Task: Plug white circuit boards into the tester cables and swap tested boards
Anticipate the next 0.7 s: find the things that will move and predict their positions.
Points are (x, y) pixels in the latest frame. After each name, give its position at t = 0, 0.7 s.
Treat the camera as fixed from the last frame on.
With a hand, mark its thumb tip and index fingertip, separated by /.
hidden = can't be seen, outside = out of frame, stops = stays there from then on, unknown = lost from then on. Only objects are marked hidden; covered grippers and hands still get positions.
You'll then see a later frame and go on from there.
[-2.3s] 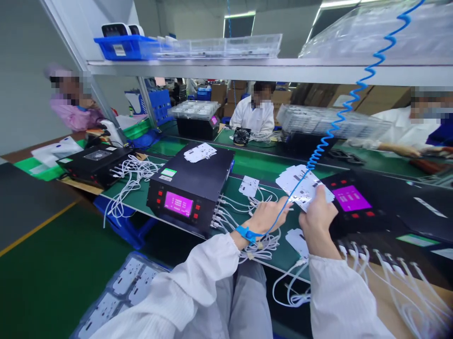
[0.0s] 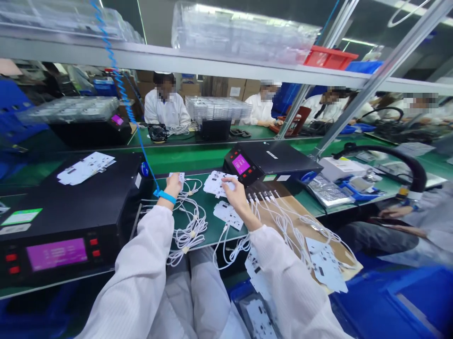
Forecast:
stack of white circuit boards: (219, 184) (211, 165)
white circuit board: (177, 180) (202, 162)
left hand: (177, 162)/(176, 165) (193, 166)/(195, 178)
right hand: (223, 183)/(221, 181) (212, 167)/(204, 163)

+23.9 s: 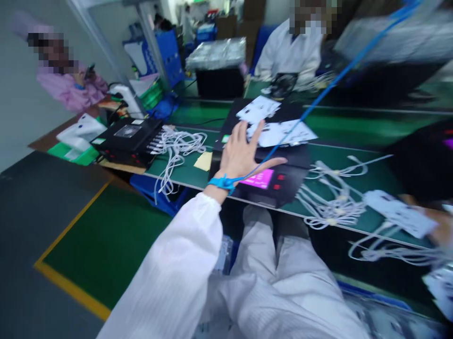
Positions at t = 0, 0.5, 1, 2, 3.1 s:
white circuit board: hidden (321, 262) (279, 87) (258, 102) (261, 102)
left hand: (284, 162)/(261, 120) (256, 100)/(248, 100) (242, 112)/(239, 109) (249, 118)/(238, 111) unknown

